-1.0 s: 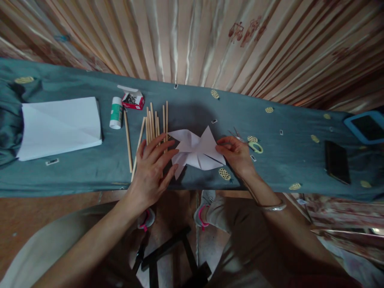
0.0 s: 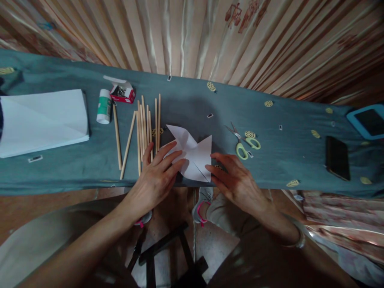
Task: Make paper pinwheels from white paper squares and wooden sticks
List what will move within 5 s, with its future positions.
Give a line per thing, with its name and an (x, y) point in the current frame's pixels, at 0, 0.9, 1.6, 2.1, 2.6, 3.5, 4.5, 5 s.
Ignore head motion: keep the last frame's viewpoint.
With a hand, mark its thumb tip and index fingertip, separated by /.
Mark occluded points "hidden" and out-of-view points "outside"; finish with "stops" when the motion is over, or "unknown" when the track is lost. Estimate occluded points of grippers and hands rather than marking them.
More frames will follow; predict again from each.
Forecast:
white paper pinwheel: (191, 154) (187, 154) (184, 155) (185, 156) (180, 157) (180, 157) (180, 155) (180, 153)
left hand: (172, 171)/(186, 162) (165, 175)/(186, 161) (159, 168)/(176, 155) (159, 173)/(172, 161) (158, 186)/(170, 173) (173, 184)/(176, 181) (171, 184)/(177, 180) (171, 190)/(180, 180)
right hand: (214, 176)/(206, 170) (199, 170)/(194, 173) (196, 177)/(194, 174) (213, 157)/(210, 149) (208, 160)/(205, 152) (188, 190)/(188, 175) (192, 180)/(188, 180) (192, 168)/(189, 167)

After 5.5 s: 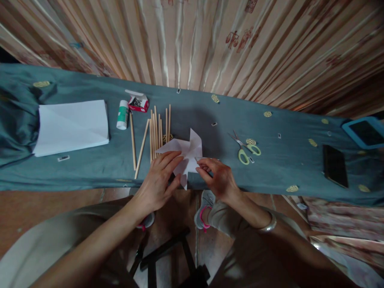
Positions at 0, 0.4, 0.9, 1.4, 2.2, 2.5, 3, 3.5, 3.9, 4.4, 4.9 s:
left hand: (179, 174)/(186, 159) (178, 171)/(186, 159) (179, 171)/(188, 159) (186, 176)/(196, 167) (187, 176)/(194, 167) (186, 175)/(194, 165) (187, 170)/(194, 163) (185, 166)/(193, 158) (190, 162)/(194, 156) (185, 160)/(192, 154) (164, 156)/(164, 146)
right hand: (198, 168)/(196, 167) (197, 167)/(192, 167) (197, 166)/(191, 168) (196, 166)/(192, 170) (195, 165)/(192, 168) (195, 165)/(192, 168) (197, 166)/(194, 169) (201, 162)/(196, 161) (206, 158)/(201, 154) (204, 155)/(202, 145) (200, 147)/(201, 137)

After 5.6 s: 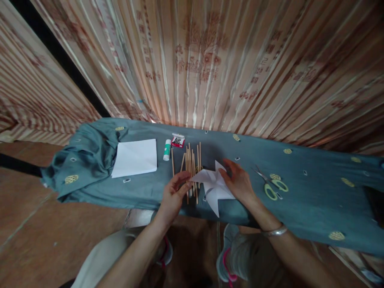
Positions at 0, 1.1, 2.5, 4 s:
left hand: (193, 182)/(190, 174) (192, 179)/(190, 170) (206, 194)/(207, 194) (207, 187)/(199, 177)
right hand: (220, 169)/(220, 161) (178, 140)/(179, 140) (205, 190)/(205, 198) (227, 181)/(227, 182)

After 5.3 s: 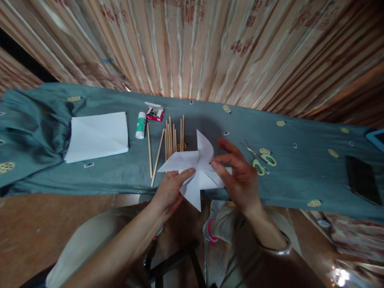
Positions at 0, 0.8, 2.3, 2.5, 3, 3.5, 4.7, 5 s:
white paper pinwheel: (197, 169) (195, 166) (195, 168) (197, 168) (198, 170) (199, 171) (199, 176) (205, 171)
metal thumbtack: (211, 163) (198, 171) (197, 173) (199, 173) hidden hidden hidden hidden
left hand: (199, 171)/(199, 169) (200, 169)/(198, 171) (199, 170)/(198, 165) (199, 171)/(199, 166) (200, 173)/(201, 168) (200, 173)/(201, 169) (202, 177)/(203, 169) (196, 175)/(194, 161)
right hand: (213, 165)/(211, 165) (204, 173)/(198, 172) (202, 173)/(214, 144) (203, 172)/(223, 139) (202, 173)/(209, 151) (202, 173)/(205, 154) (203, 177)/(201, 164) (209, 170)/(210, 165)

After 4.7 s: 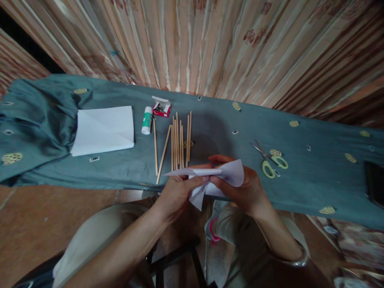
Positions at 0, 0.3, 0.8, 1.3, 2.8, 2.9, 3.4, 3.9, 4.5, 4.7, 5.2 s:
white paper pinwheel: (209, 176) (216, 170) (233, 165) (238, 167) outside (220, 282) (220, 269) (221, 265) (219, 269) (220, 267) (221, 271)
wooden stick: (164, 154) (164, 154) (163, 155) (166, 153) (207, 213) (208, 214) (211, 213) (212, 213) (212, 217) (212, 217) (213, 220)
left hand: (211, 177)/(212, 168) (205, 175)/(202, 160) (153, 174)/(166, 173) (167, 172)/(173, 176) (215, 225)/(213, 214) (214, 225)/(214, 215) (210, 223)/(217, 213) (212, 219)/(216, 212) (210, 225)/(216, 217) (212, 226)/(216, 217) (213, 229)/(217, 220)
right hand: (212, 177)/(209, 163) (219, 170)/(219, 165) (232, 167)/(241, 165) (237, 170)/(245, 168) outside/(237, 251) outside/(231, 245) (260, 284)/(228, 235) (257, 275)/(229, 235) (252, 275)/(229, 240) (252, 266)/(228, 239) (252, 263)/(241, 223)

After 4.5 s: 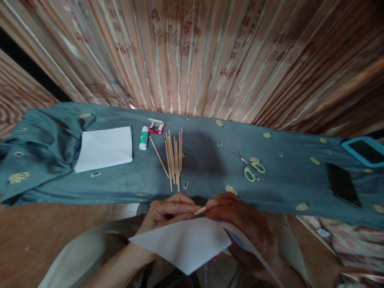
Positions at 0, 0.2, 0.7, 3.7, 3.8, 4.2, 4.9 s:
white paper pinwheel: (198, 238) (198, 237) (199, 238) (197, 239) (198, 242) (197, 236) (200, 195)
wooden stick: (198, 212) (197, 211) (198, 213) (200, 220) (200, 219) (201, 218) (177, 230)
left hand: (195, 216)/(201, 211) (197, 216)/(200, 211) (197, 218)/(201, 212) (196, 231)/(204, 217) (196, 229)/(205, 214) (198, 221)/(201, 216) (197, 202)/(198, 195)
right hand: (218, 237)/(205, 220) (219, 233)/(204, 218) (221, 235)/(210, 204) unknown

